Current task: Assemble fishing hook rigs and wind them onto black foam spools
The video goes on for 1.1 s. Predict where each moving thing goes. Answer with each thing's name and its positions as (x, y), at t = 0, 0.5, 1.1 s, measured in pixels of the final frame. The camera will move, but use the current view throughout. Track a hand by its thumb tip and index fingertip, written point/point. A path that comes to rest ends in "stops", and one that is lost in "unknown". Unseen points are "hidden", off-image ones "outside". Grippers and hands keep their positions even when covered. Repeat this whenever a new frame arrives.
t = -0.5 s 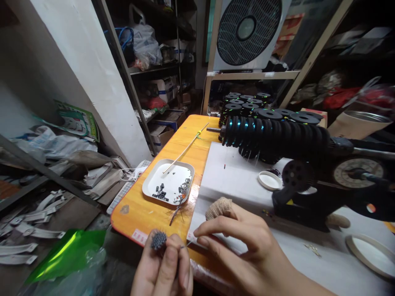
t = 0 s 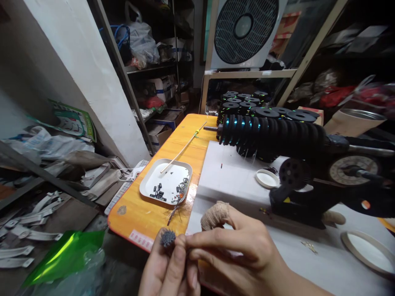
bundle of small gray rig pieces: hidden (82, 261) (140, 208)
right hand: (195, 258)/(186, 246) (212, 238)/(205, 250) (209, 234)/(211, 246)

